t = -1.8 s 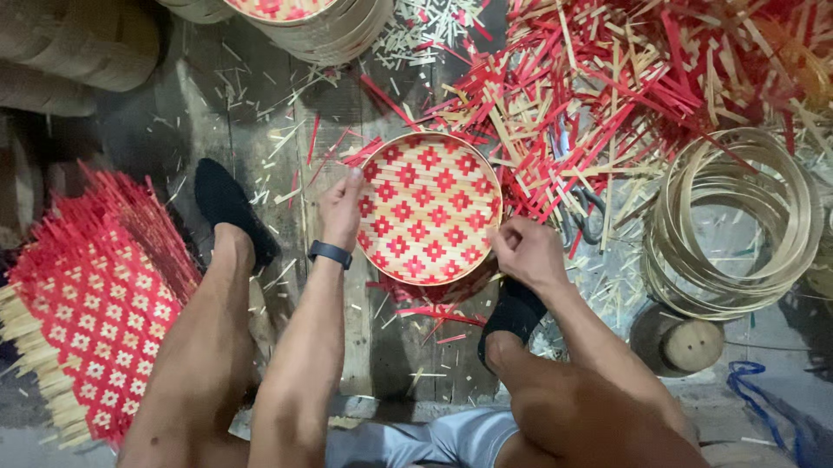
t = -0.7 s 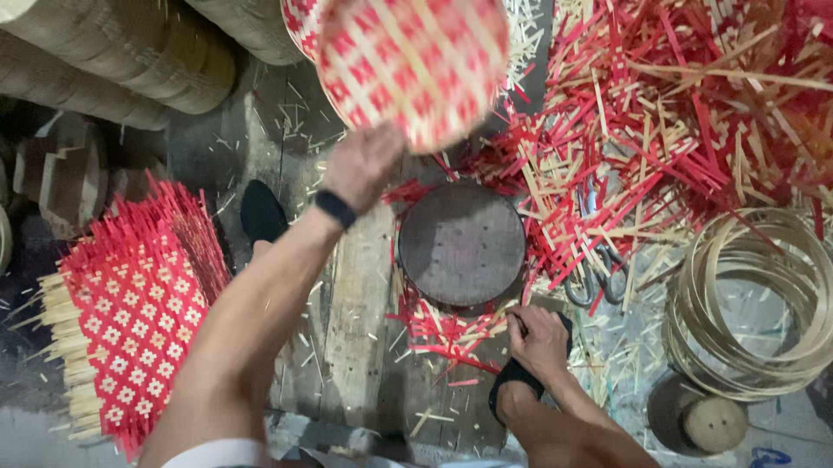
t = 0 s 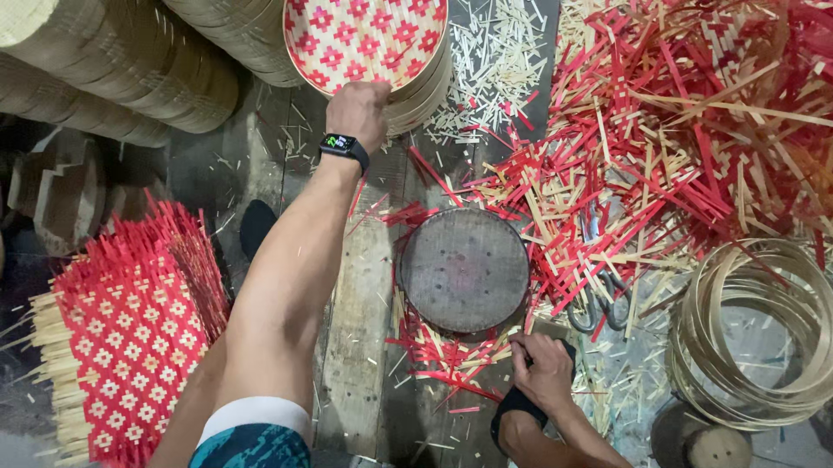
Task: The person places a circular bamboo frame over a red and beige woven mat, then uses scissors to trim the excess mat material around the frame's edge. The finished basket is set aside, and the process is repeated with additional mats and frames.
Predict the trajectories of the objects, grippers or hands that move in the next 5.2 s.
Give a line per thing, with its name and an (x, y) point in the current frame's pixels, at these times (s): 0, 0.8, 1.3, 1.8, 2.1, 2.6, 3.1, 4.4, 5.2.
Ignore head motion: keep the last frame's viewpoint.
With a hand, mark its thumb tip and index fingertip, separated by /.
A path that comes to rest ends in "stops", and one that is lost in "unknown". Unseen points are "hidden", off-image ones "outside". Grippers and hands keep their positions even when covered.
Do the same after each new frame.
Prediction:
round red and beige woven basket: (366, 29) outside stops
red and beige woven mat: (130, 344) (145, 340) (52, 320) (215, 260) outside (519, 204) (514, 215) (524, 191) (743, 128)
left hand: (370, 105)/(381, 101) (255, 320)/(200, 323) (100, 351)/(105, 342) (234, 303)/(222, 297) outside (500, 330)/(519, 300) (453, 263)/(421, 228) (494, 293)/(505, 226) (674, 102)/(645, 40)
right hand: (514, 346)/(515, 340) (544, 292)/(539, 301) (559, 288)/(550, 302) (570, 270)/(558, 276) (577, 263)/(562, 269) (596, 232)/(592, 229) (573, 257)/(573, 245) outside unknown

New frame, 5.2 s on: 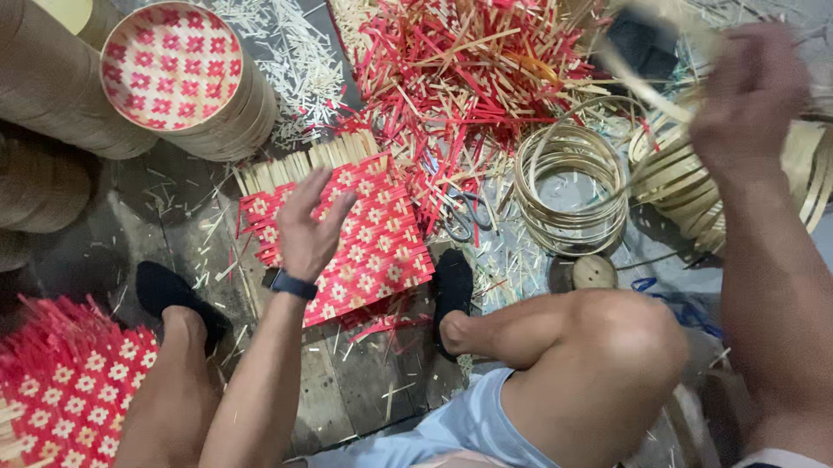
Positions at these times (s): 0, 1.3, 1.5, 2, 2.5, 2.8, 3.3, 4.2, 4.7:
red and beige woven mat: (336, 231) (336, 231) (336, 231) (336, 231) (336, 231) (336, 231) (336, 231) (336, 231) (334, 308)
thin bamboo hoop: (670, 52) (360, 205) (320, 187) (367, 253) (368, 280) (367, 287) (356, 282) (371, 295) (381, 310)
thin bamboo hoop: (612, 149) (543, 239) stops
left hand: (354, 195)/(328, 164) (279, 216)/(288, 219) (311, 223)/(305, 208) (301, 264)/(295, 252) (317, 304)/(305, 294) (313, 303)/(304, 302) (300, 298)/(294, 296) (316, 314)/(310, 311) (350, 266)/(344, 263)
right hand: (730, 53)/(721, 60) (420, 173)/(422, 168) (396, 177)/(389, 170) (415, 207)/(413, 202) (420, 260)/(424, 254) (422, 267)/(424, 255) (409, 259)/(414, 252) (426, 267)/(428, 262) (384, 367)/(357, 333)

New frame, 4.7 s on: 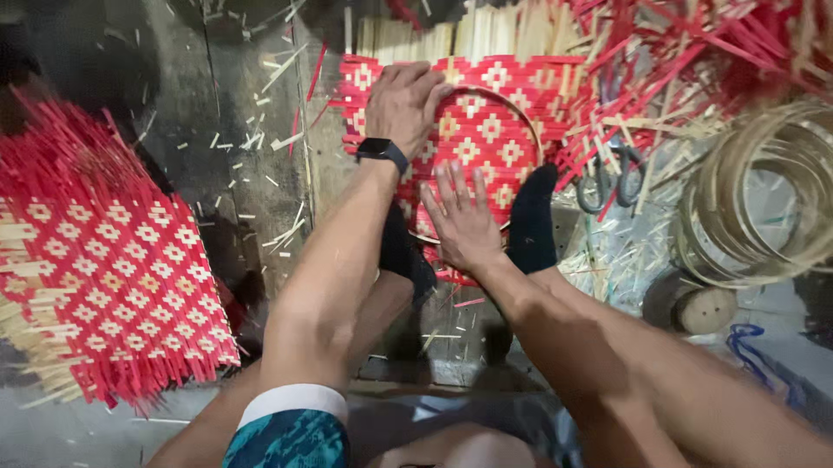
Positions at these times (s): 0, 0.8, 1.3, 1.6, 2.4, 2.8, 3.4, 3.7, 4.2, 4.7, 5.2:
red and beige woven mat: (466, 149) (448, 143) (440, 145) (432, 157) (420, 164) (413, 166) (409, 129) (402, 93) (398, 125) (404, 162) (393, 160)
thin bamboo hoop: (466, 165) (452, 157) (439, 161) (433, 166) (424, 170) (418, 169) (411, 130) (404, 95) (399, 132) hidden hidden
left hand: (447, 87)/(439, 79) (442, 72)/(446, 67) (436, 75)/(429, 80) (433, 85)/(426, 85) (367, 113)/(364, 118) (355, 123)/(349, 121) (335, 101)/(328, 101) (298, 102)/(293, 98) (314, 83)/(329, 96) (286, 112)/(318, 124) (311, 108)/(298, 100)
right hand: (435, 231)/(421, 181) (448, 165)/(448, 142) (478, 87)/(492, 79) (480, 89)/(481, 113) (381, 89)/(421, 101) (366, 98)/(394, 86) (438, 45)/(457, 11) (634, 120)/(662, 88) (453, 128)/(473, 126) (527, 111)/(497, 116) (373, 162)/(422, 88)

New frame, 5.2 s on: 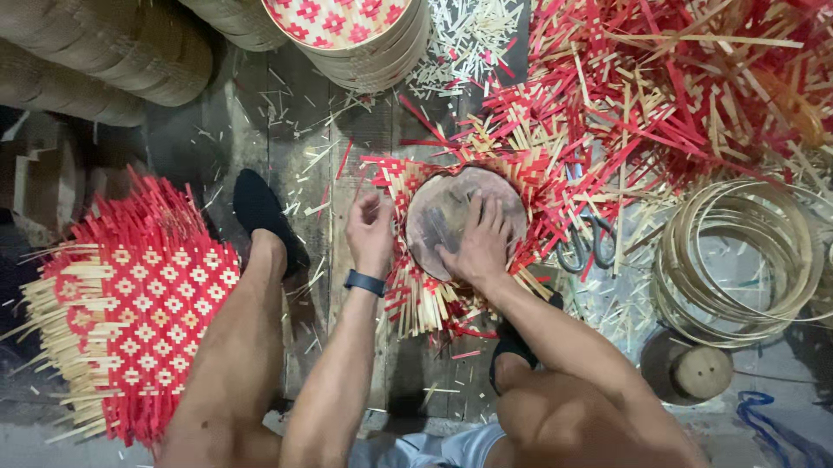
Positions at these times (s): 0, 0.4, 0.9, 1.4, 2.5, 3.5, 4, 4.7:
round wooden mold: (465, 222) (461, 229) (454, 238) (450, 235) (454, 249) (447, 258) (456, 259) (442, 262)
red and beige woven mat: (456, 241) (451, 248) (448, 240) (443, 238) (450, 246) (445, 255) (454, 257) (440, 259)
gray-handled scissors: (583, 230) (583, 230) (584, 241) (613, 330) (545, 227) (507, 221) (514, 220) (498, 221)
left hand: (388, 200)/(376, 194) (363, 197)/(341, 183) (488, 226)/(420, 221) (473, 261)/(437, 203) (458, 275)/(456, 215) (442, 274)/(469, 242) (486, 257)/(435, 230) (470, 283)/(445, 231)
right hand: (436, 243)/(480, 185) (443, 259)/(462, 197) (569, 269)/(594, 249) (596, 349)/(615, 359) (556, 232)/(574, 230) (519, 234)/(544, 233) (527, 230)/(552, 215) (529, 235)/(536, 230)

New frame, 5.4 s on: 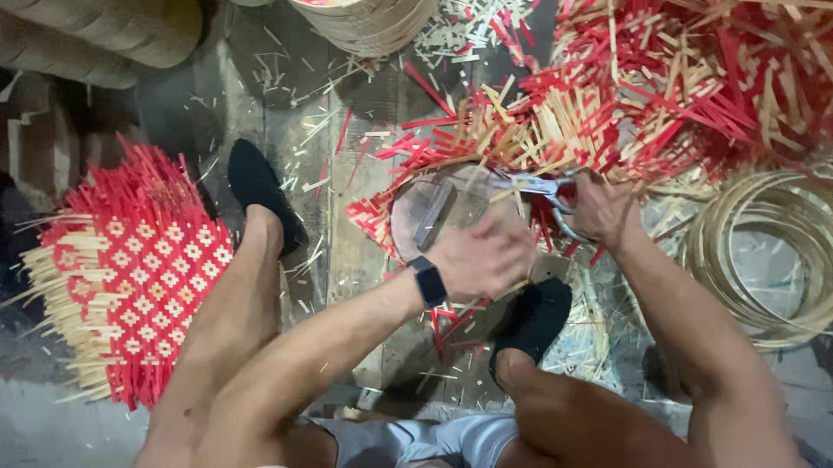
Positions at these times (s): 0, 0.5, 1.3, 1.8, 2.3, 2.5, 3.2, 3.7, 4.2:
round wooden mold: (453, 224) (453, 224) (448, 222) (448, 225) (449, 229) (450, 232) (449, 235) (450, 234) (450, 242)
red and beige woven mat: (442, 221) (442, 221) (448, 220) (448, 222) (449, 229) (450, 232) (449, 235) (450, 234) (450, 242)
thin bamboo hoop: (454, 221) (447, 217) (448, 222) (448, 225) (449, 229) (450, 232) (449, 235) (450, 234) (450, 242)
gray-handled scissors: (547, 189) (560, 199) (512, 177) (508, 182) (511, 190) (549, 203) (507, 186) (675, 155) (597, 216)
left hand: (502, 269)/(530, 248) (509, 288)/(540, 265) (479, 259)/(452, 193) (483, 210)/(420, 192) (488, 239)/(440, 192) (484, 256)/(460, 196) (469, 275)/(474, 210) (473, 271)/(479, 213) (468, 189)/(469, 180)
right hand: (561, 209)/(575, 182) (572, 206)/(592, 196) (533, 199)/(543, 183) (537, 197)/(546, 185) (539, 191)/(550, 180) (569, 212)/(578, 199) (531, 185)/(544, 157) (633, 166)/(645, 183) (520, 238)/(530, 227)

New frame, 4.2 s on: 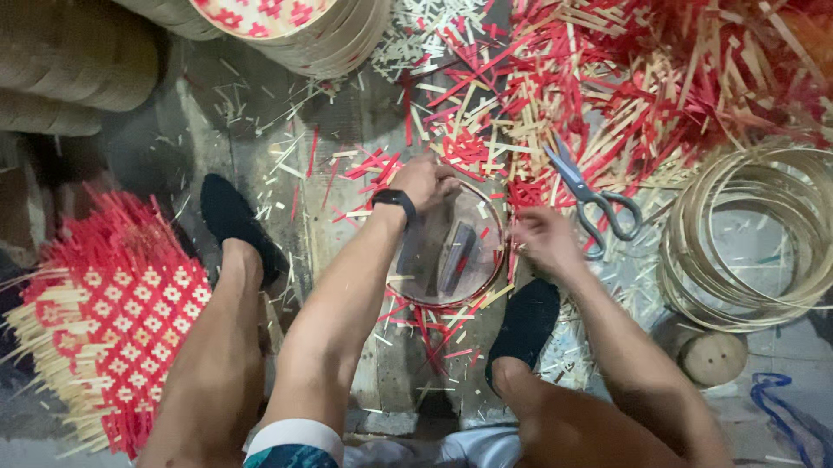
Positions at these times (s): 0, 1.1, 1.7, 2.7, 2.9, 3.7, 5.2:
round wooden mold: (442, 241) (438, 241) (442, 217) (521, 231) (468, 211) hidden (441, 201)
red and beige woven mat: (442, 241) (438, 241) (442, 217) (378, 186) (354, 183) (428, 211) outside
thin bamboo hoop: (442, 241) (438, 241) (442, 217) (378, 186) (354, 183) (428, 211) outside
left hand: (455, 185)/(455, 176) (386, 209)/(378, 212) (415, 271)/(416, 277) (309, 191)/(295, 178) (265, 174)/(280, 179) (487, 287)/(478, 243) (267, 71)/(251, 14)
right hand: (512, 229)/(522, 216) (501, 246)/(505, 243) (502, 240)/(507, 241) (570, 228)/(529, 216) (513, 220)/(478, 216) (496, 244)/(507, 253) (507, 281)/(506, 274)

